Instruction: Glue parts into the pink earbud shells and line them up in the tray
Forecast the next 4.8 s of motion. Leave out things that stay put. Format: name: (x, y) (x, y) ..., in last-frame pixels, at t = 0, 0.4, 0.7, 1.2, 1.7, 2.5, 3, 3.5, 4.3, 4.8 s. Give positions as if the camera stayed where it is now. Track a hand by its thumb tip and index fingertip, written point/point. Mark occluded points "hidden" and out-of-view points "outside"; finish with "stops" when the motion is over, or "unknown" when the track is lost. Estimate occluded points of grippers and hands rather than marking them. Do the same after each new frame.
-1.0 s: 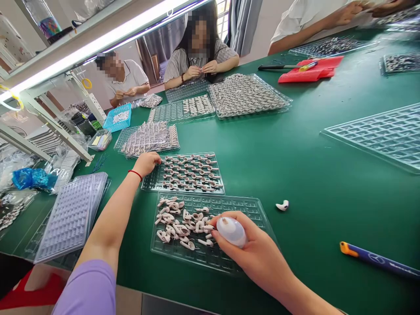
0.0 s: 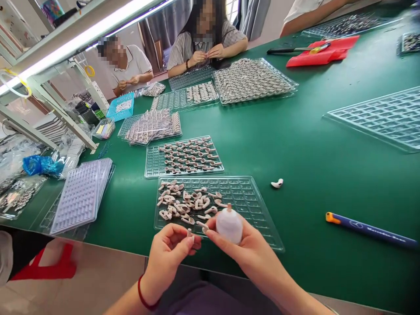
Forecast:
translucent needle-tip glue bottle: (229, 225) (226, 252) (241, 278) (242, 270) (256, 289) (265, 294) (272, 277) (266, 247) hidden hidden
pink earbud shell: (191, 234) (185, 256) (187, 255) (204, 274) (214, 287) (218, 295) (203, 268) (178, 242) (190, 257) (191, 257)
left hand: (196, 237)/(190, 238) (187, 259)/(191, 259) (182, 260)/(188, 251) (199, 279)/(206, 272) (213, 293)/(218, 286) (215, 297)/(224, 292) (198, 271)/(207, 267) (173, 245)/(181, 242) (188, 260)/(192, 256) (188, 260)/(192, 256)
right hand: (207, 229)/(212, 229) (219, 257)/(219, 237) (234, 285)/(229, 262) (223, 275)/(229, 262) (221, 284)/(231, 279) (226, 292)/(238, 286) (233, 276)/(244, 263) (246, 251)/(253, 237) unknown

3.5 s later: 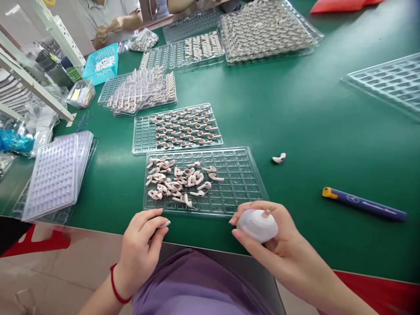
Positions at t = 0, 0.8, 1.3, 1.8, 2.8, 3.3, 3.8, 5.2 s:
translucent needle-tip glue bottle: (258, 225) hidden hidden (247, 261) (207, 283) (206, 282) (208, 218) (228, 226)
pink earbud shell: (165, 224) (176, 236) (177, 236) (178, 238) (188, 255) (188, 255) (178, 244) (150, 126)
pink earbud shell: (188, 200) (188, 200) (188, 200) (188, 200) (188, 200) (188, 200) (188, 200) (202, 213)
left hand: (160, 227)/(168, 223) (175, 239)/(179, 235) (175, 239)/(180, 235) (176, 243)/(182, 237) (195, 255)/(197, 266) (195, 254)/(197, 264) (184, 253)/(182, 247) (147, 127)/(151, 128)

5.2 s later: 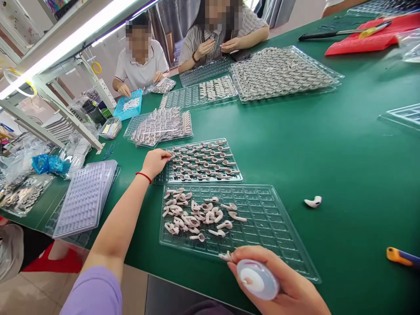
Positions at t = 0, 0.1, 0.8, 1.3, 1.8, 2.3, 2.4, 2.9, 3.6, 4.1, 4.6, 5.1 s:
translucent needle-tip glue bottle: (257, 278) (265, 281) (246, 297) (234, 302) (243, 311) (253, 293) (254, 306) outside outside outside outside outside
pink earbud shell: (225, 256) (228, 257) (201, 284) (209, 306) outside (194, 273) (193, 270) (193, 269) (193, 268) outside (207, 306) (207, 305)
left hand: (168, 157)/(172, 157) (168, 162)/(174, 160) (206, 290)/(207, 288) (214, 314)/outside outside (190, 279)/(198, 272) (187, 274)/(194, 268) (188, 274)/(193, 267) (188, 273)/(193, 267) outside (214, 307)/outside (214, 304)/outside
right hand: (230, 269)/(234, 262) (233, 266)/(238, 261) (222, 296)/(229, 273) (213, 309)/(217, 279) outside/(223, 290) (243, 310)/(244, 275) outside/(245, 287) outside/(234, 293) outside/(236, 294) outside outside outside/(218, 314)

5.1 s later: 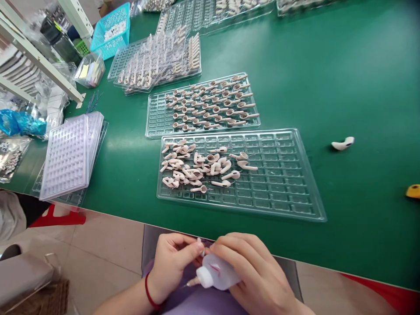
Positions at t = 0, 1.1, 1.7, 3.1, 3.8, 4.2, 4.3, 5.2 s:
translucent needle-tip glue bottle: (219, 271) (236, 188) (262, 184) (247, 235) (259, 256) (256, 250) (260, 255) (256, 266)
pink earbud shell: (200, 245) (194, 226) (162, 109) (169, 113) stops
pink earbud shell: (222, 183) hidden (234, 178) (193, 226) (190, 224) (199, 228) (193, 225) (191, 224)
left hand: (206, 244)/(206, 251) (199, 231)/(197, 226) (159, 113)/(166, 112) (189, 228)/(193, 226) (187, 223)/(190, 223) (194, 229)/(197, 226) (191, 227)/(194, 223) (189, 225)/(191, 222)
right hand: (228, 253)/(211, 252) (231, 187)/(227, 181) (238, 182)/(245, 177) (237, 242)/(241, 218) (250, 255)/(246, 237) (241, 254)/(243, 229) (243, 254)/(245, 232) (246, 263)/(241, 240)

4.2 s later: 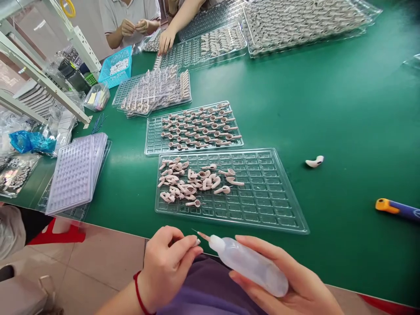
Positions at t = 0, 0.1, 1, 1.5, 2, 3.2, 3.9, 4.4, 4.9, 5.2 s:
translucent needle-tip glue bottle: (250, 264) (253, 269) (249, 280) (251, 282) (234, 296) (221, 287) (223, 286) (245, 308) (315, 239) (299, 237)
pink earbud shell: (196, 242) (191, 239) (189, 237) (189, 236) (206, 270) (202, 258) (204, 259) (206, 274) (194, 249) (154, 146)
left hand: (191, 243)/(195, 240) (189, 241)/(191, 237) (187, 239)/(190, 237) (188, 238)/(190, 237) (211, 272)/(215, 274) (209, 259)/(211, 265) (211, 262)/(213, 264) (215, 281)/(214, 272) (198, 244)/(197, 238) (155, 148)/(161, 147)
right hand: (237, 269)/(237, 243) (239, 269)/(237, 246) (242, 279)/(233, 252) (245, 280)/(236, 254) (232, 276)/(224, 274) (229, 271)/(213, 268) (234, 273)/(216, 269) (232, 285)/(233, 283) (277, 234)/(287, 223) (271, 231)/(277, 219)

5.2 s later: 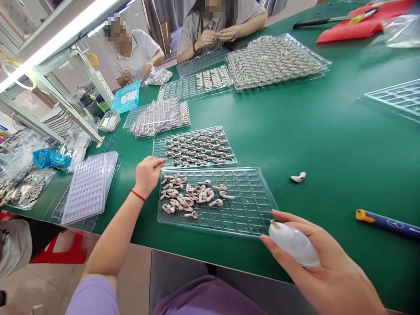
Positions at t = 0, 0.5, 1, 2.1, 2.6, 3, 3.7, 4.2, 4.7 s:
translucent needle-tip glue bottle: (294, 244) (303, 245) (300, 242) (243, 251) (243, 259) (252, 263) (246, 265) (248, 278) (248, 280)
pink earbud shell: (163, 163) (170, 159) stops
pink earbud shell: hidden hidden (216, 191) (204, 246) (213, 264) (216, 267) (193, 243) stops
left hand: (163, 165)/(169, 164) (168, 159)/(173, 160) (205, 193)/(214, 199) (211, 253)/(212, 251) (219, 272)/(222, 268) (221, 273)/(223, 270) (186, 246)/(192, 240) stops
right hand: (268, 238)/(275, 229) (274, 240)/(282, 231) (274, 234)/(280, 227) (224, 254)/(230, 232) (221, 263)/(229, 248) (227, 265)/(233, 251) (240, 271)/(239, 252) (245, 283)/(232, 258) (244, 284)/(231, 258)

